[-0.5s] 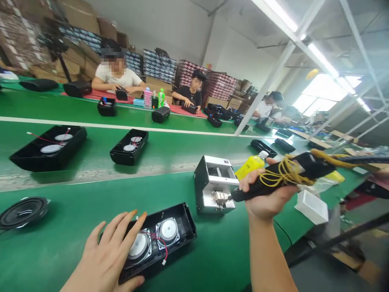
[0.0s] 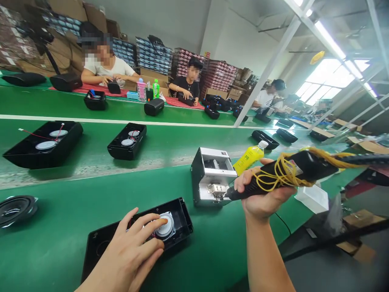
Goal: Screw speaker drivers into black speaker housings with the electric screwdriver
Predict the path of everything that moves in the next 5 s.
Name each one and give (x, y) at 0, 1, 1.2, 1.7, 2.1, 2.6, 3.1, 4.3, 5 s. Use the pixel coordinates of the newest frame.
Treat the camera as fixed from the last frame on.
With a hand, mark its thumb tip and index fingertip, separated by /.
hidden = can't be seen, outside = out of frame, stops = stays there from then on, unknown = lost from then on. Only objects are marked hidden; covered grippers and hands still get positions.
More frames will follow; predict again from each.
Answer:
black electric screwdriver with yellow cord: (283, 174) (278, 168) (268, 163) (267, 165) (244, 178) (215, 193) (208, 194) (273, 188) (272, 180)
black speaker housing with two drivers: (140, 238) (142, 236) (141, 237) (143, 237) (147, 236) (151, 233) (152, 234) (145, 236) (145, 235)
left hand: (155, 243)/(160, 249) (149, 251)/(165, 225) (147, 248)/(165, 225) (144, 252)/(164, 226) (151, 259)/(164, 228) (151, 261)/(163, 228) (151, 262)/(164, 228) (148, 232)/(160, 229) (158, 240)/(159, 249)
right hand: (300, 187)/(258, 162) (302, 178)/(260, 153) (288, 169)/(247, 154) (287, 175)/(248, 157) unknown

